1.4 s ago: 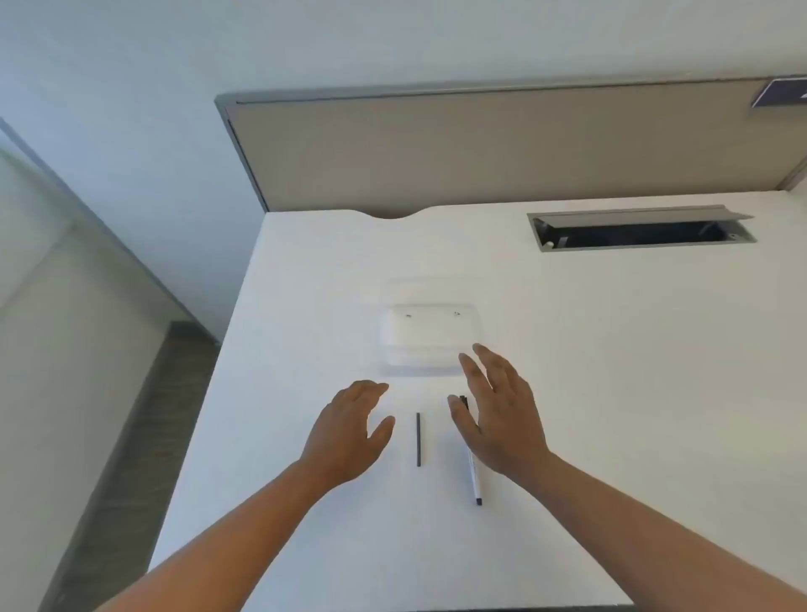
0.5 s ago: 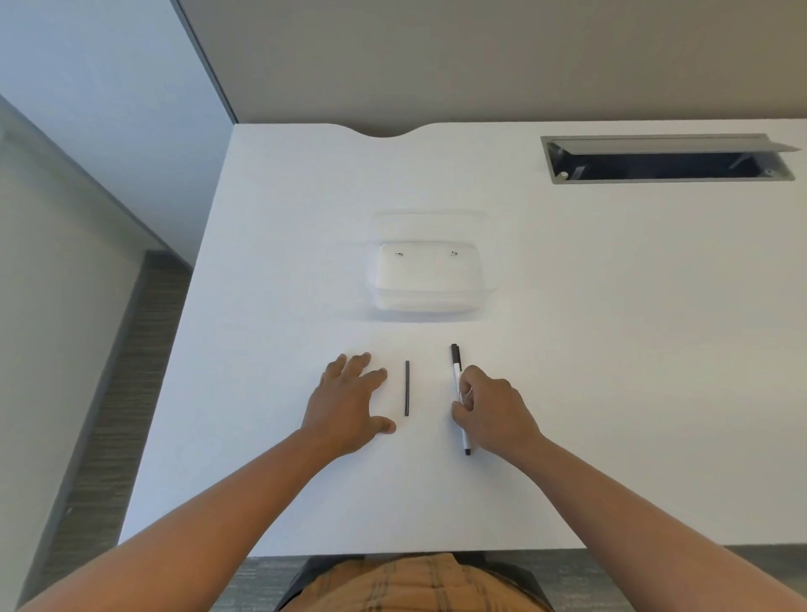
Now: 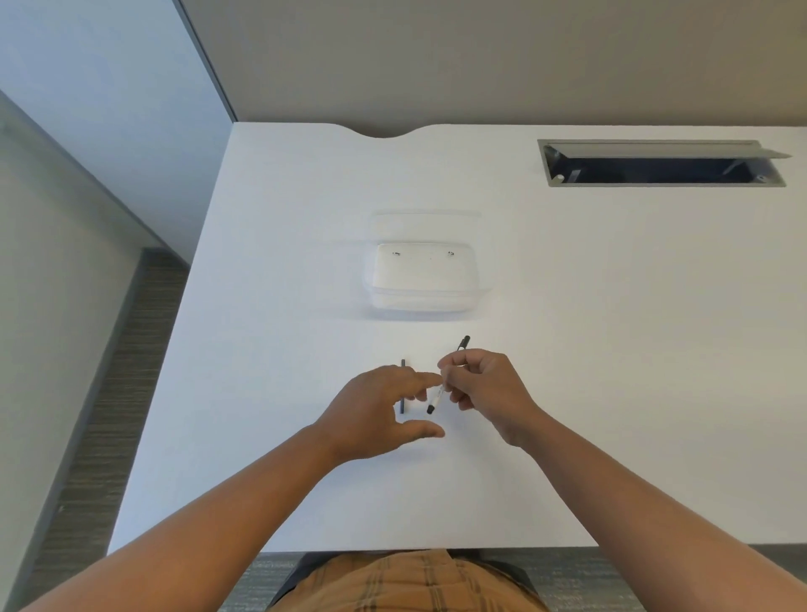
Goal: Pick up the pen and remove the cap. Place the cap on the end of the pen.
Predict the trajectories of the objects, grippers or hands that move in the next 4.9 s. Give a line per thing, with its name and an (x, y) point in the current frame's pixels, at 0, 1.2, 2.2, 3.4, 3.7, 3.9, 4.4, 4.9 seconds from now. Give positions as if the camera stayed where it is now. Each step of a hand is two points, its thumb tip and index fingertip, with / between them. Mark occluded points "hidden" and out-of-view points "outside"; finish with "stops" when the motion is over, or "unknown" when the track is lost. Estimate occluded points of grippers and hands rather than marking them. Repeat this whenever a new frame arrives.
white pen with black cap: (448, 375) (462, 389) (472, 397) (418, 367) (387, 399) (369, 375) (372, 365) (372, 368)
short black pen end plug: (431, 409) hidden hidden hidden hidden (425, 353) hidden hidden
left hand: (442, 427)/(442, 378) (399, 382)/(416, 382) (410, 395)/(381, 406) (408, 352)/(420, 347) (403, 345)/(420, 337) (420, 356)/(430, 343) (422, 363)/(429, 362) (423, 371)/(432, 369)
right hand: (446, 373)/(441, 375) (424, 382)/(423, 392) (425, 399)/(432, 412) (416, 368)/(408, 340) (427, 355)/(420, 358) (432, 344)/(431, 374) (435, 363)/(436, 381) (436, 368)/(438, 387)

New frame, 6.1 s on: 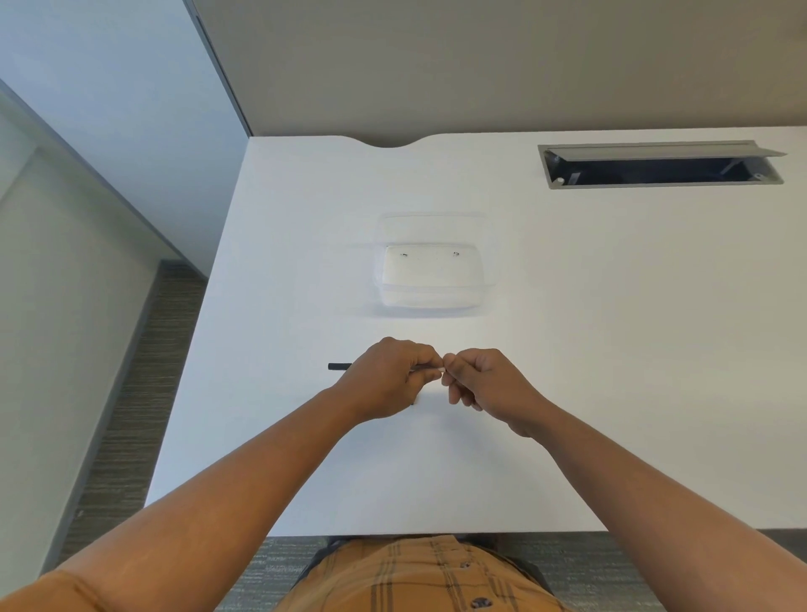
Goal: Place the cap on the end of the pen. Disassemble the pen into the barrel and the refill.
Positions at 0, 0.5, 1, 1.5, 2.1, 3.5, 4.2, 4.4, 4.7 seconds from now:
white pen with black cap: (385, 367) (381, 365) (379, 362) (379, 361) (391, 350) (468, 332) (450, 339) (451, 333) (454, 329)
short black pen end plug: hidden (448, 362) (463, 357) (490, 359) (491, 360) hidden hidden hidden hidden
left hand: (435, 369)/(438, 374) (430, 360)/(435, 372) (425, 357)/(429, 366) (414, 347)/(424, 346) (413, 337)/(420, 337) (408, 368)/(403, 332) (378, 417)/(400, 338) stops
right hand: (445, 355)/(446, 386) (449, 366)/(448, 368) (476, 356)/(465, 355) (492, 369)/(495, 372) (491, 367)/(499, 370) (452, 343)/(453, 342) (440, 341)/(446, 353) (441, 333)/(446, 346) (439, 331)/(449, 337)

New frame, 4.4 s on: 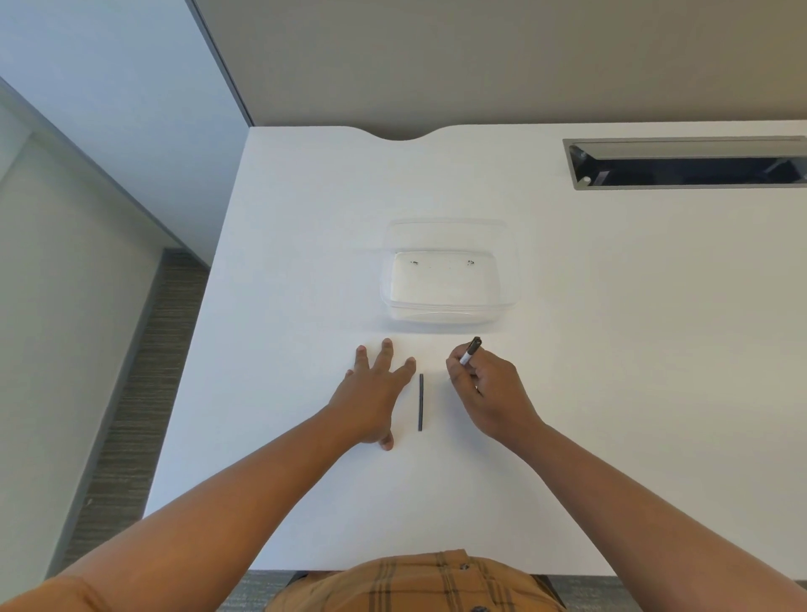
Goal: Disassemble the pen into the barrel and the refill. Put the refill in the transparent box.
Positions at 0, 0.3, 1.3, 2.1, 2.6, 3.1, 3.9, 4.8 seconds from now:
white pen with black cap: (465, 360) (468, 354) (469, 345) (463, 361) (448, 357) (396, 349) (385, 368) (368, 370)
thin dark refill: hidden hidden hidden hidden hidden (451, 383) (452, 377) (457, 340)
left hand: (383, 442)/(408, 356) (383, 442)/(408, 356) (383, 442)/(408, 356) (426, 413)/(414, 351) (441, 375)/(445, 380) (436, 373)/(432, 380) (402, 376)/(421, 366) (390, 369)/(396, 374)
right hand: (453, 359)/(459, 374) (452, 357)/(462, 363) (459, 345)/(458, 351) (458, 360)/(466, 367) (449, 375)/(451, 363) (441, 385)/(449, 400) (441, 380)/(442, 376) (462, 341)/(456, 337)

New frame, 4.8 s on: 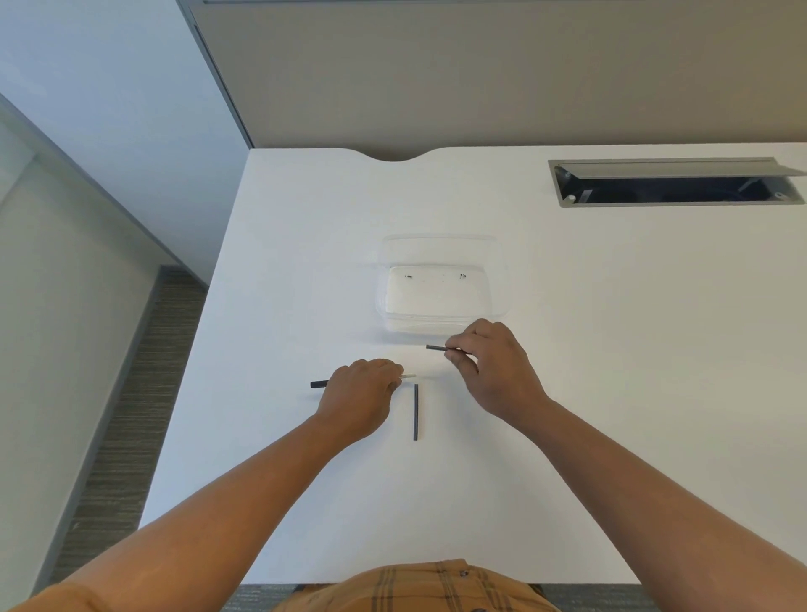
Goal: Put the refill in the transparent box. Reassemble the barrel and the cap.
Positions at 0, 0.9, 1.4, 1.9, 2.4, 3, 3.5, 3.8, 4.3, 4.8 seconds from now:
white pen with black cap: (364, 380) (365, 374) (359, 383) (355, 396) (359, 394) (379, 377) (381, 379) (380, 382) (388, 378) (395, 372)
thin dark refill: (416, 411) (416, 411) (416, 411) (420, 411) (433, 392) (445, 337) (440, 343) (437, 347) hidden hidden
thin dark refill: (450, 350) (439, 338) (433, 332) stops
left hand: (386, 378)/(391, 384) (390, 370)/(383, 384) (386, 377)/(386, 386) (385, 389)/(389, 388) (388, 386)/(392, 393) (394, 374)/(404, 361) (398, 375)/(406, 362) (400, 377)/(408, 366) (404, 376)/(412, 366) (408, 372)/(418, 364)
right hand: (455, 349)/(449, 346) (447, 303)/(439, 298) (424, 386)/(429, 391) (416, 410)/(431, 417) (434, 397)/(440, 405) (441, 349)/(444, 347) (439, 359)/(436, 351) (432, 364)/(431, 357) (431, 370)/(428, 357) (486, 377)/(484, 369)

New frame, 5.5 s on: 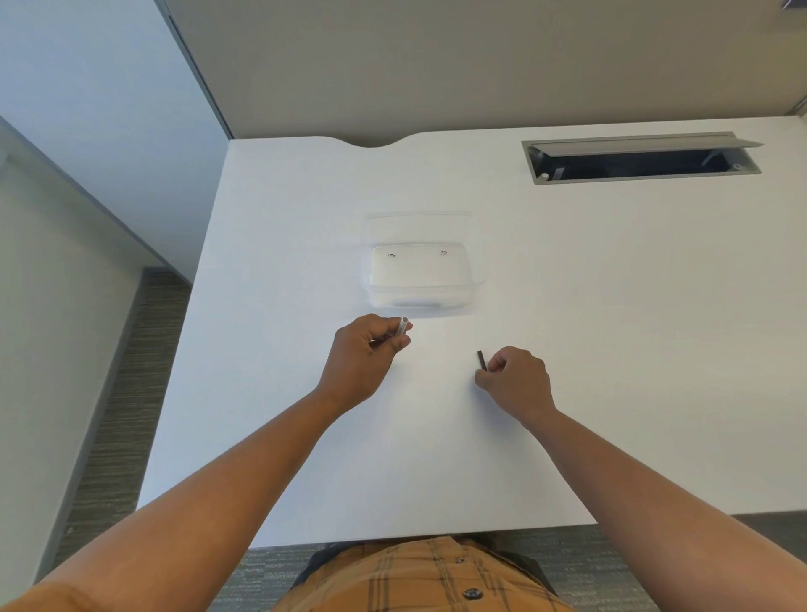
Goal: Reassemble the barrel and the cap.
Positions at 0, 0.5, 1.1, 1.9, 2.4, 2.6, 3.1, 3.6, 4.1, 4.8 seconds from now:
white pen with black cap: (390, 338) (386, 342) (380, 342) (363, 342) (362, 342) (362, 343) (368, 347) (366, 352) (370, 356) (375, 354)
short black pen end plug: (483, 363) (475, 357) (428, 322) (429, 330) (430, 331) (430, 331) (431, 332) (428, 341) (431, 343) (436, 346)
left hand: (399, 338)/(405, 329) (399, 342)/(409, 334) (396, 337)/(405, 324) (400, 335)/(410, 329) (411, 335)/(409, 345) (411, 335)/(406, 348) (415, 332)/(409, 353) (414, 341)/(411, 359) (418, 344)/(413, 362) (426, 343)/(422, 364)
right hand: (483, 378)/(491, 378) (478, 370)/(481, 372) (442, 332)/(436, 330) (442, 328)/(432, 332) (430, 337)/(430, 348) (429, 337)/(430, 352) (439, 333)/(432, 333) (427, 345)/(426, 345) (432, 343)/(430, 357) (442, 344)/(438, 350)

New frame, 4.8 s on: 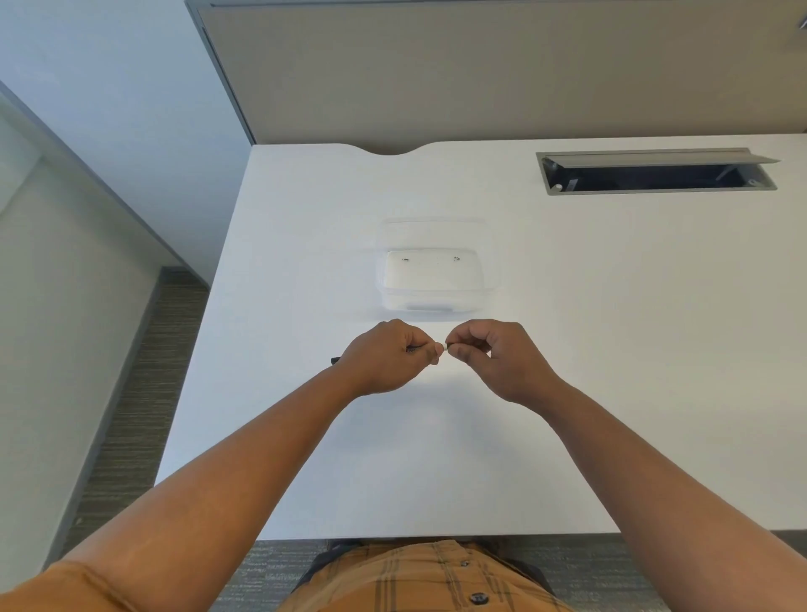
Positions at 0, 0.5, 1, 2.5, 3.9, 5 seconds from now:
white pen with black cap: (388, 353) (391, 357) (394, 350) (402, 346) (436, 344) (434, 349)
short black pen end plug: (449, 347) hidden hidden hidden (488, 345) (482, 349)
left hand: (439, 345)/(434, 365) (441, 347)/(435, 368) (441, 345)/(431, 364) (450, 339)/(431, 360) (393, 347)/(403, 342) (399, 344)/(404, 332)
right hand: (454, 346)/(450, 352) (454, 342)/(453, 364) (451, 340)/(462, 371) (462, 337)/(474, 360) (478, 349)/(472, 347) (472, 351)/(471, 334)

